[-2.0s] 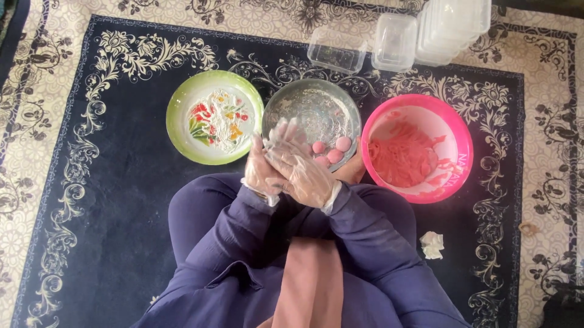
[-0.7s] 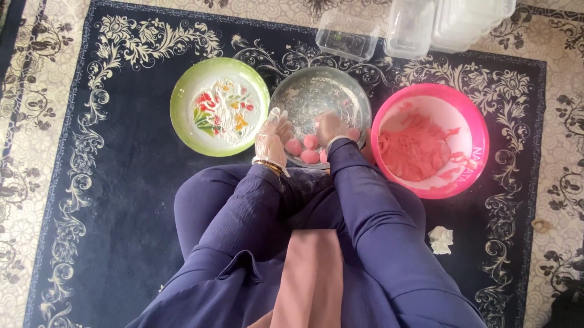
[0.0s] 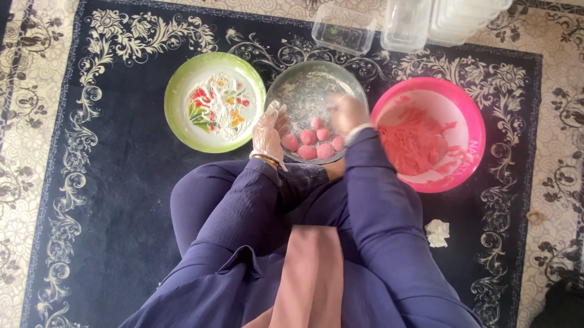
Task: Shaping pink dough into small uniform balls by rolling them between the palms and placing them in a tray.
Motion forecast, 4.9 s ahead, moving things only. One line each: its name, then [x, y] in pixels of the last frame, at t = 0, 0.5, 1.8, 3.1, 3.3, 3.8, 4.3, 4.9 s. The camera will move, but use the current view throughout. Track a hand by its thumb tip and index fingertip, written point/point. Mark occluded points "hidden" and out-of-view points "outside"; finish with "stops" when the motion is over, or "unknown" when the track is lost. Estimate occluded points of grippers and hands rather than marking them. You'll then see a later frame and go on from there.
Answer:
piece of pink dough: hidden hidden hidden [410, 122] [415, 126] outside [577, 87] [296, 152]
left hand: [275, 111]/[277, 105] [283, 108]/[285, 103] [310, 133]/[317, 123] [369, 148]/[367, 156] [371, 153]/[375, 153] [370, 167]/[386, 144] [297, 144]/[308, 128] [295, 138]/[291, 132]
right hand: [324, 111]/[325, 106] [388, 144]/[394, 127] [378, 142]/[378, 141] [407, 122]/[405, 119] [409, 122]/[411, 122] outside outside/[541, 78] [293, 158]/[295, 135]

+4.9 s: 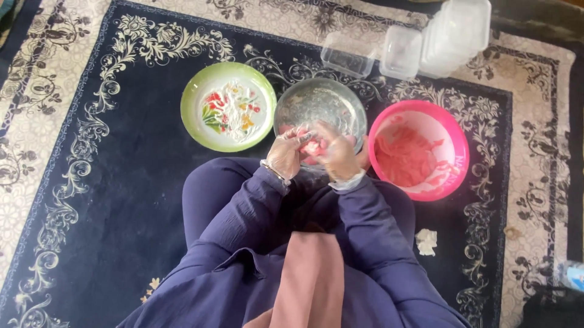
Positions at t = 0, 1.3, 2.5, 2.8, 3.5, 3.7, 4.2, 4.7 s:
piece of pink dough: [311, 146] [337, 125] [321, 133] [329, 120] [307, 132] [301, 135] hidden hidden
left hand: [311, 134]/[308, 129] [307, 122]/[302, 124] [300, 120]/[318, 117] [289, 114]/[298, 105] [284, 144]/[281, 122] [278, 141]/[279, 121] [263, 118]/[302, 107] [254, 112]/[293, 106]
right hand: [310, 150]/[313, 130] [361, 116]/[361, 118] [317, 138]/[320, 126] [321, 126]/[319, 119] [262, 156]/[267, 128] [284, 142]/[301, 108] [279, 148]/[289, 110] [271, 167]/[279, 129]

